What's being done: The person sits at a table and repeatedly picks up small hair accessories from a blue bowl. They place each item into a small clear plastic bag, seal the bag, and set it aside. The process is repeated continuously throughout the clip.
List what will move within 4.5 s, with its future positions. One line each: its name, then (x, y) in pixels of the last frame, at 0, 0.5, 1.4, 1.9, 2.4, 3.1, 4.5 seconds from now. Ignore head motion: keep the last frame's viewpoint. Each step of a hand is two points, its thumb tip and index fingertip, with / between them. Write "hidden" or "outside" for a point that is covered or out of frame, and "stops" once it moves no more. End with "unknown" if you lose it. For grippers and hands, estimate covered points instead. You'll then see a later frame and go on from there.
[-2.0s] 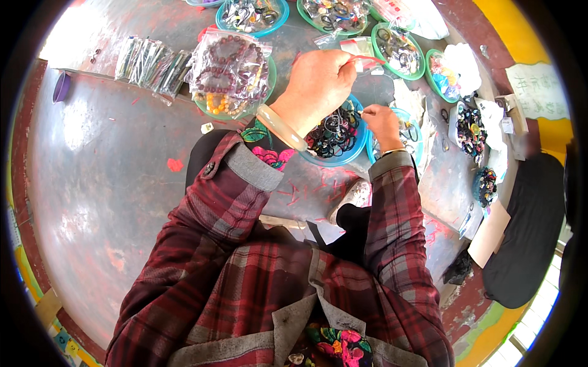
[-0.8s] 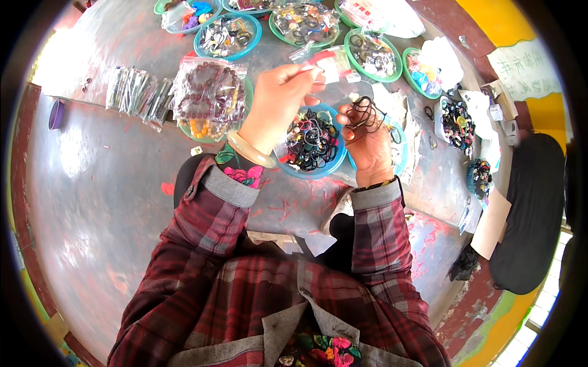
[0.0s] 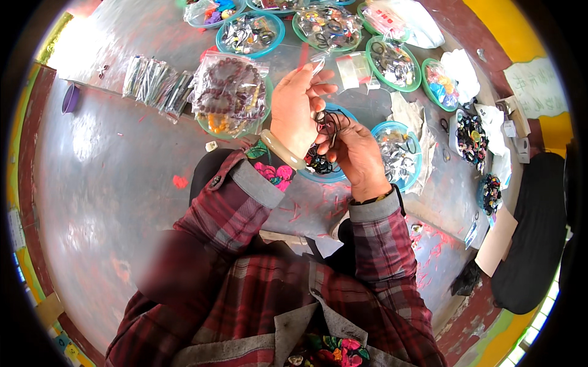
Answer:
small clear plastic bag: (318, 66) (317, 63) (300, 52) (323, 68) (318, 71) (326, 76) (354, 112)
black hair tie with charm: (331, 125) (331, 116) (305, 104) (323, 120) (320, 123) (319, 124) (369, 116)
red adhesive backing strip: (304, 57) (305, 53) (284, 40) (313, 60) (308, 61) (318, 65) (350, 105)
left hand: (309, 66)/(321, 69) (307, 63)/(320, 65) (287, 51)/(297, 51) (315, 72)/(325, 75) (313, 71)/(321, 74) (320, 76)/(330, 78) (351, 110)/(346, 108)
right hand: (340, 118)/(325, 120) (349, 120)/(343, 119) (332, 168)/(328, 165) (314, 136)/(326, 102) (323, 136)/(324, 112) (326, 133)/(325, 122) (377, 122)/(375, 115)

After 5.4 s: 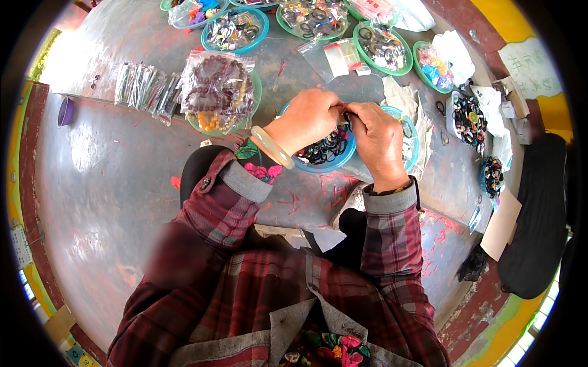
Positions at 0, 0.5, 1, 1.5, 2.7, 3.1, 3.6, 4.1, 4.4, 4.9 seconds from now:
small clear plastic bag: (339, 127) (337, 132) (336, 137) (341, 122) (342, 114) (340, 112) (340, 116) (339, 116) (338, 118) (335, 119)
black hair tie with charm: (347, 116) (350, 120) (348, 126) (358, 107) (353, 96) (350, 96) (351, 108) (345, 113) (343, 112) (338, 115)
left hand: (340, 108)/(343, 106) (340, 116)/(339, 116) (341, 122)/(343, 123) (345, 105)/(355, 110) (344, 92)/(354, 98) (340, 92)/(350, 96) (346, 98)/(356, 100) (343, 94)/(354, 99) stops
right hand: (356, 115)/(352, 106) (363, 120)/(356, 107) (359, 124)/(347, 115) (373, 116)/(371, 93) (367, 111)/(372, 104) (361, 116)/(367, 101) (362, 115)/(361, 106) (361, 115)/(363, 104) (351, 119)/(356, 104) (349, 122)/(356, 107)

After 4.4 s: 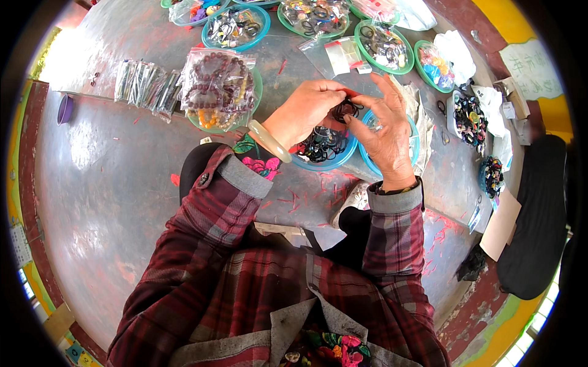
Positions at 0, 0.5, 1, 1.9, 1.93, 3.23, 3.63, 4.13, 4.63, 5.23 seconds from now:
small clear plastic bag: (339, 117) (336, 117) (342, 116) (339, 110) (339, 110) (354, 103) (354, 105) (353, 106) (353, 106) (353, 100)
red adhesive backing strip: (350, 93) (349, 92) (353, 95) (349, 89) (348, 88) (365, 83) (366, 83) (364, 86) (364, 90) (359, 89)
right hand: (353, 118)/(358, 102) (351, 120)/(358, 105) (362, 109)/(364, 103) (361, 110)/(367, 92) (360, 112)/(365, 93) (373, 101)/(366, 101) (376, 99)/(369, 100) (371, 101)/(366, 100) (368, 101)/(362, 102) (386, 97)/(386, 95)

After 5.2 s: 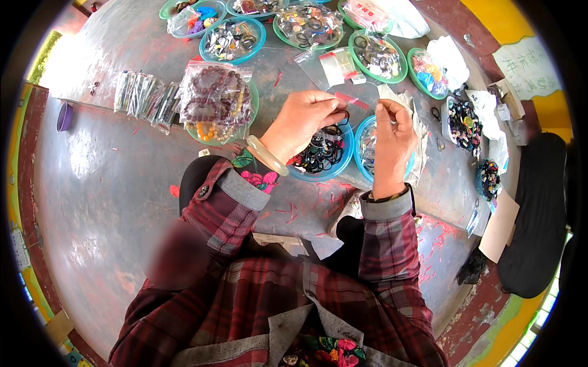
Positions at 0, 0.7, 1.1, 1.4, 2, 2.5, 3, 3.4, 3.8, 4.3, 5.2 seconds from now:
small clear plastic bag: (347, 112) (342, 126) (342, 129) (341, 130) (341, 129) (341, 130) (337, 124) (318, 103) (311, 100) (320, 102) (328, 111)
black hair tie with charm: (339, 119) hidden hidden hidden hidden hidden hidden (320, 102) (315, 98) (324, 101) (332, 110)
red adhesive backing strip: (353, 101) hidden hidden hidden hidden hidden (356, 116) (359, 104) (377, 120) (419, 194) hidden
left hand: (335, 100)/(344, 103) (341, 120)/(344, 115) (339, 124)/(343, 119) (338, 125)/(342, 122) (337, 123)/(343, 120) (338, 125)/(344, 122) (338, 116)/(342, 112) (314, 86)/(322, 88) (309, 80)/(317, 81) (316, 81)/(324, 81) (325, 89)/(333, 90)
right hand: (379, 108)/(379, 105) (352, 118)/(354, 113) (351, 121)/(352, 118) (351, 123)/(354, 122) (350, 121)/(353, 116) (351, 122)/(353, 120) (364, 117)/(364, 115) (376, 117)/(377, 113) (392, 120)/(394, 116) (428, 186)/(429, 189) (428, 219)/(426, 216)

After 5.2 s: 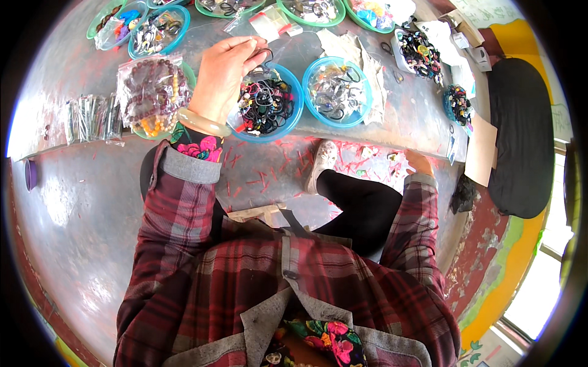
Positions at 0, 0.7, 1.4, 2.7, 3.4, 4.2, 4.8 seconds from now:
small clear plastic bag: (260, 62) (271, 67) (288, 59) (292, 74) (291, 74) stops
black hair tie with charm: (264, 60) (274, 65) (289, 64) (293, 80) (292, 77) (288, 71) (289, 71)
left hand: (251, 41)/(261, 41) (262, 46)/(273, 46) (268, 42)/(282, 42) (280, 53)/(292, 52) (275, 48)/(289, 46) (281, 50)/(289, 50) (281, 47)/(294, 52)
right hand: (405, 154)/(402, 152) (409, 132)/(408, 130) (299, 51)/(298, 46) (309, 61)/(304, 51) (311, 62)/(306, 53) (305, 54)/(302, 47) (312, 53)/(310, 52)

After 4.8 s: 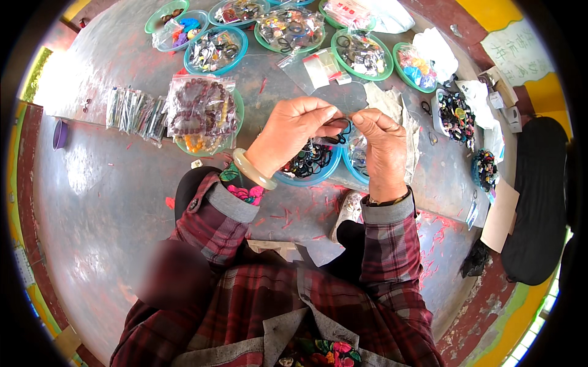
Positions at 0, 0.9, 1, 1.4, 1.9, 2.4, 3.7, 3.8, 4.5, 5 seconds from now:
small clear plastic bag: (334, 131) (332, 136) (332, 136) (332, 134) (329, 140) (330, 130) (344, 124) (343, 125) (343, 118) (344, 117)
black hair tie with charm: (334, 132) (330, 137) (330, 137) (331, 135) (329, 143) (326, 129) (340, 131) (341, 132) (340, 122) (341, 119)
left hand: (330, 108)/(341, 114) (333, 118)/(334, 121) (333, 118)/(334, 121) (330, 112)/(331, 117) (332, 117)/(334, 122) (314, 99)/(322, 106) (335, 128)/(340, 118) (334, 130)/(341, 121) (334, 127)/(338, 121) (335, 124)/(339, 113)
right hand: (357, 119)/(355, 117) (349, 122)/(348, 121) (349, 122)/(349, 121) (356, 118)/(354, 118) (346, 124)/(344, 122) (367, 117)/(365, 113) (359, 118)/(354, 117) (357, 119)/(352, 117) (346, 129)/(348, 119) (350, 128)/(354, 119)

